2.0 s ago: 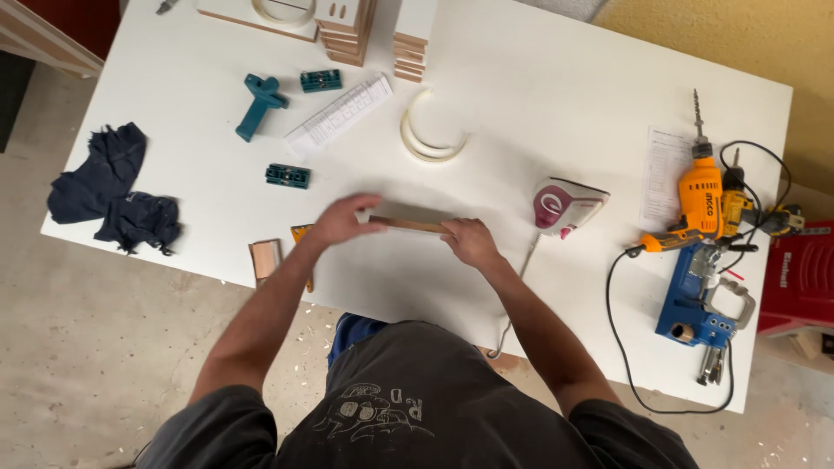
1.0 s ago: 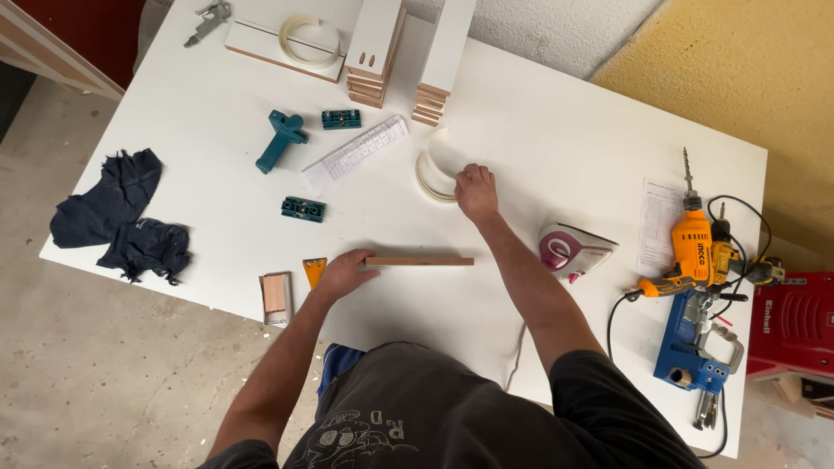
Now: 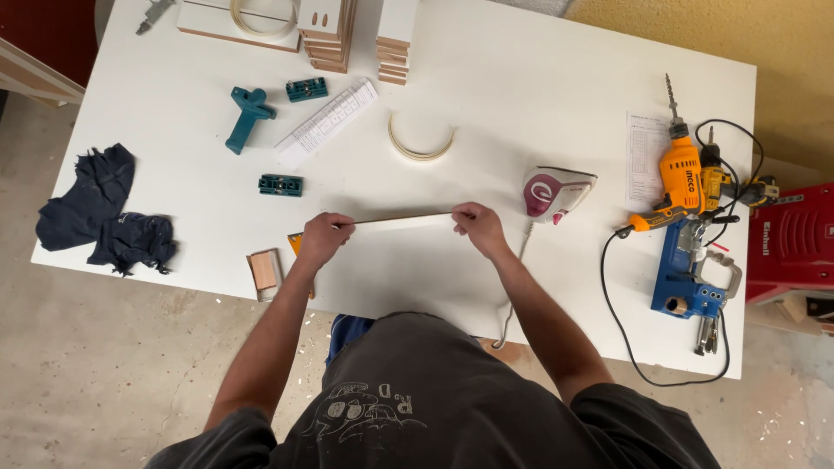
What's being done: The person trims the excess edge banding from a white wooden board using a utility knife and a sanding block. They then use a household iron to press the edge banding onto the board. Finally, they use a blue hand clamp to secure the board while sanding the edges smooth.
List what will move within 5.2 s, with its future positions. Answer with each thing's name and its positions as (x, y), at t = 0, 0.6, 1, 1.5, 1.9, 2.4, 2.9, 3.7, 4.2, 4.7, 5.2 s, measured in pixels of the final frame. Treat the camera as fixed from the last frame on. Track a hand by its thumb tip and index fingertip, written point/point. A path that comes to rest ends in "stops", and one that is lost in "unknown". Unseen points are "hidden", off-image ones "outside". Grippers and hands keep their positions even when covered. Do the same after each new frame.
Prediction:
folded printed paper: (327, 122) (327, 122) (327, 122) (338, 111) (351, 106) (416, 219) (428, 221) (411, 221) (418, 221) stops
white and purple clothes iron: (555, 193) (555, 193) (555, 193) (555, 193) (555, 193) (555, 193) (555, 193) (555, 193) (555, 193) (555, 193) (518, 192)
left hand: (351, 228)/(352, 223) (350, 227)/(350, 223) (349, 228)/(349, 223) (327, 141)/(326, 130) (327, 134)/(330, 116) (375, 228)/(385, 222) (389, 231)/(393, 228) (366, 230)/(375, 229) (391, 230)/(392, 228) (409, 225)/(409, 228) (408, 227)/(411, 226)
right hand: (455, 216)/(453, 212) (452, 214)/(451, 212) (452, 213)/(451, 211) (453, 210)/(453, 208) (454, 208)/(455, 206) (453, 211)/(454, 209) (466, 210)/(463, 208) (450, 223)/(449, 220) (452, 223)/(451, 220) (531, 231)/(558, 234) (516, 197)/(535, 204)

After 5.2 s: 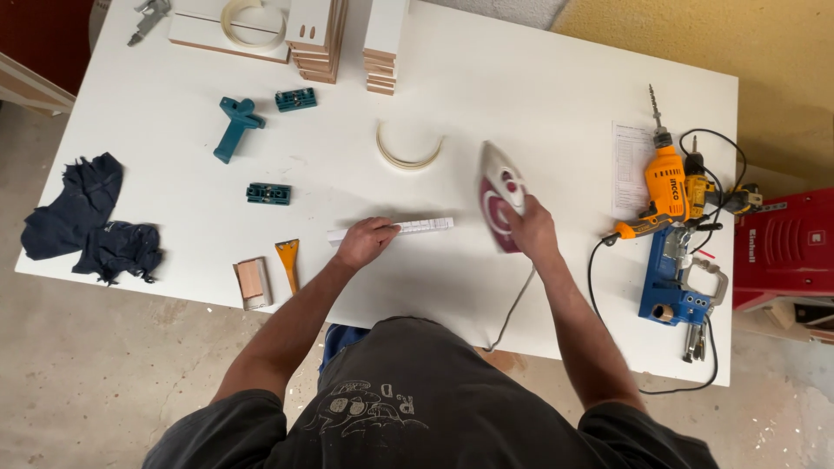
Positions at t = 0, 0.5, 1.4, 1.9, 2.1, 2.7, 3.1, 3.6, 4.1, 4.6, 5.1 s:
folded printed paper: (404, 228) (401, 227) (336, 231) (407, 220) (407, 220) (346, 238) (364, 235) (361, 234) (405, 223) stops
white and purple clothes iron: (502, 198) (454, 227) (387, 227) (336, 234) (333, 233) (390, 227) (436, 224) (428, 225) (366, 232) (328, 238) (325, 238)
left hand: (393, 233)/(397, 232) (393, 232)/(398, 231) (334, 247)/(311, 218) (333, 247)/(329, 240) (321, 248)/(326, 240) (336, 229)/(329, 237) (338, 228)/(329, 239) (338, 230)/(330, 238) (287, 237)/(328, 238) (285, 235)/(322, 242) (286, 236)/(321, 243)
right hand: (498, 203)/(518, 210) (447, 220)/(470, 220) (370, 225)/(399, 216) (313, 234)/(345, 225) (313, 235)/(343, 225) (371, 227)/(401, 217) (421, 221)/(450, 212) (417, 225)/(441, 216) (350, 237)/(378, 224) (310, 244)/(340, 230) (308, 245)/(336, 230)

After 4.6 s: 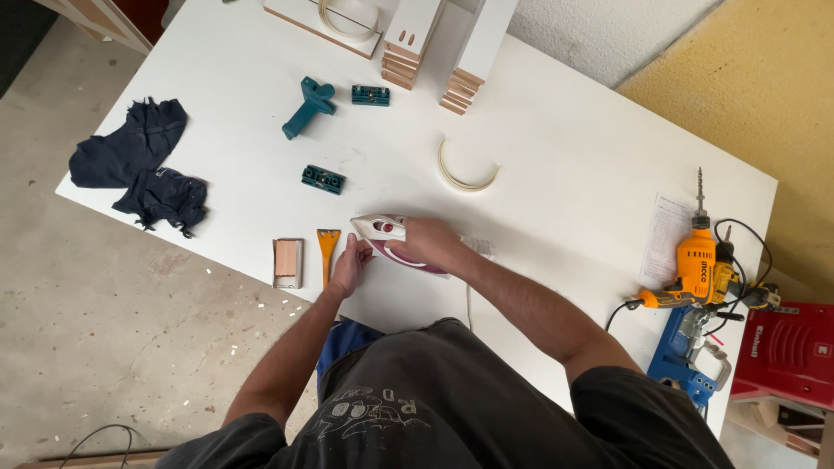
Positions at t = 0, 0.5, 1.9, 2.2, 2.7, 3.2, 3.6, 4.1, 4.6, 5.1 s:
folded printed paper: (477, 248) (477, 248) (407, 247) (425, 247) (418, 247) (389, 245) (393, 163) stops
white and purple clothes iron: (396, 242) (393, 242) (461, 249) (500, 257) (484, 255) (425, 235) (589, 222) (597, 251) (592, 256) (592, 256)
small wooden block: (287, 258) (287, 258) (287, 258) (287, 258) (287, 258) (287, 258) (289, 256) (291, 254) (290, 231) (468, 286)
left hand: (351, 228)/(380, 242) (352, 229)/(380, 243) (388, 232)/(378, 241) (388, 233)/(378, 241) (379, 231)/(377, 245) (376, 253)/(376, 254) (338, 174)/(338, 177) (288, 259)/(280, 255) (295, 251)/(276, 240) (449, 313)/(436, 264)
right hand: (383, 245)/(408, 237) (380, 245)/(405, 236) (445, 249)/(468, 243) (491, 254)/(512, 249) (468, 250)/(491, 245) (407, 232)/(434, 225) (578, 248)/(602, 251) (577, 269)/(594, 277) (570, 282)/(580, 290) (458, 296)/(464, 282)

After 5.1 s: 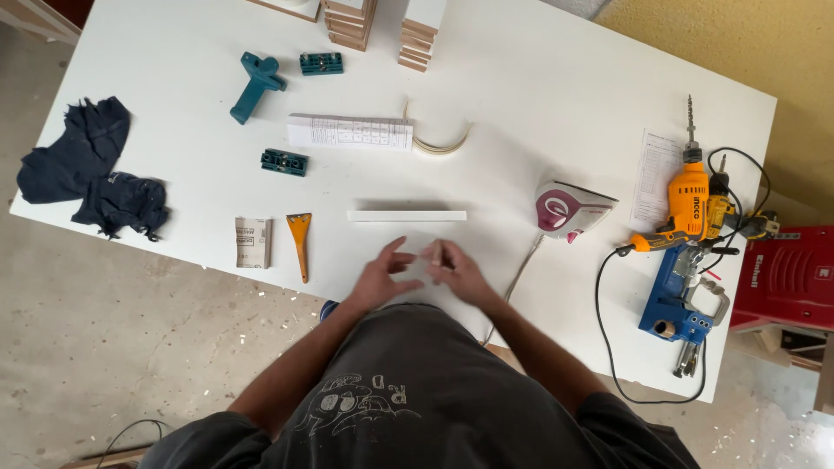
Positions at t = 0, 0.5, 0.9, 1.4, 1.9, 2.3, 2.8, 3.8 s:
white wooden board with pocket holes: (408, 218) (405, 214) (385, 217) (437, 214) (389, 218) (407, 219) (383, 218) (406, 219)
white edge banding strip: (408, 215) (405, 212) (385, 214) (436, 213) (389, 215) (407, 217) (383, 215) (406, 217)
small wooden block: (434, 257) (467, 210) (418, 208) (347, 210) (427, 218) (481, 233) (414, 216) (472, 224)
left hand: (421, 286)/(403, 237) (368, 223)/(361, 209) stops
right hand: (425, 269)/(430, 252) (461, 225)/(465, 201) (414, 225)/(418, 203) (345, 224)/(346, 196) (426, 227)/(431, 211) (477, 246)/(487, 223) (412, 227)/(416, 212) (474, 232)/(478, 224)

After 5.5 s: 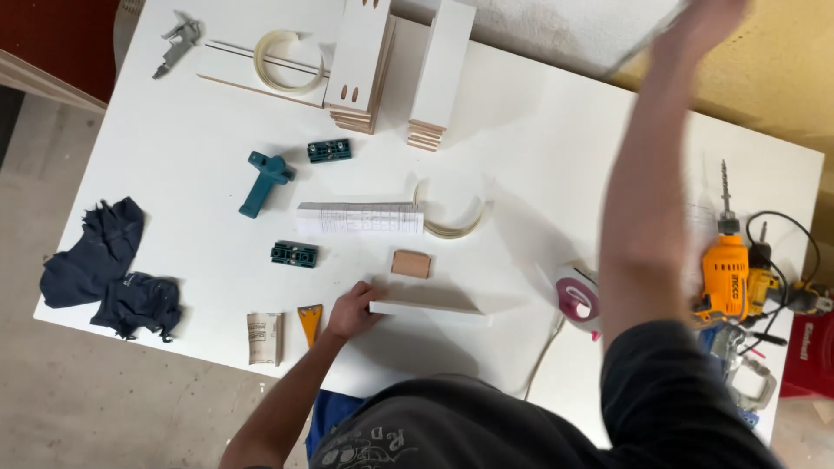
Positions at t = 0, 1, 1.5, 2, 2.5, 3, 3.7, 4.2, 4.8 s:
white wooden board with pocket holes: (427, 313) (423, 310) (423, 310) (423, 310) (422, 309) (433, 308) (437, 331) (437, 331) (412, 371)
white edge banding strip: (427, 311) (423, 309) (423, 309) (423, 309) (423, 313) (438, 316) (443, 329) (443, 329) (415, 370)
teal edge banding end cutter with handle: (266, 180) (251, 180) (343, 368) (391, 370) (354, 340) (354, 320) (347, 338) (347, 349) (229, 461)
left hand: (383, 314)/(382, 294) (253, 211)/(233, 197) (320, 386)/(326, 389) (342, 344)/(346, 334) (336, 302)/(360, 296) (339, 292)/(359, 289) (346, 341)/(342, 328) (356, 357)/(334, 333) (236, 458)/(170, 445)

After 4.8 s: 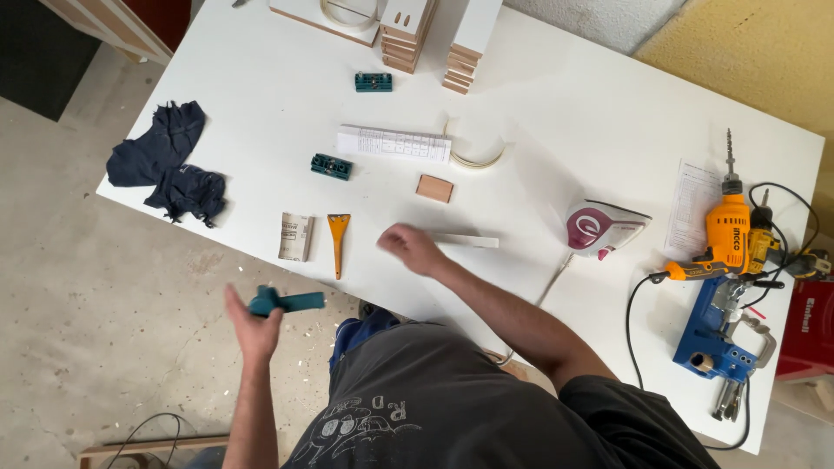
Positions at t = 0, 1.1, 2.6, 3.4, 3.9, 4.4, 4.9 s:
white wooden board with pocket holes: (453, 240) (468, 240) (464, 235) (464, 235) (464, 235) (425, 223) (447, 258)
white edge banding strip: (456, 240) (469, 237) (463, 234) (463, 234) (463, 234) (419, 221) hidden
teal edge banding end cutter with handle: (280, 302) (498, 215) (493, 237) (463, 260) (255, 264) (274, 173) (295, 106)
left hand: (283, 309)/(230, 283) (494, 229)/(483, 215) (477, 249)/(478, 228) (474, 253)/(459, 265) (286, 275)/(270, 268) (282, 195)/(265, 189) (298, 124)/(284, 121)
right hand: (381, 246)/(384, 234) (485, 249)/(489, 240) (495, 233)/(497, 237) (478, 258)/(473, 258) (364, 317)/(350, 316) (436, 238)/(435, 226) (460, 286)/(462, 293)

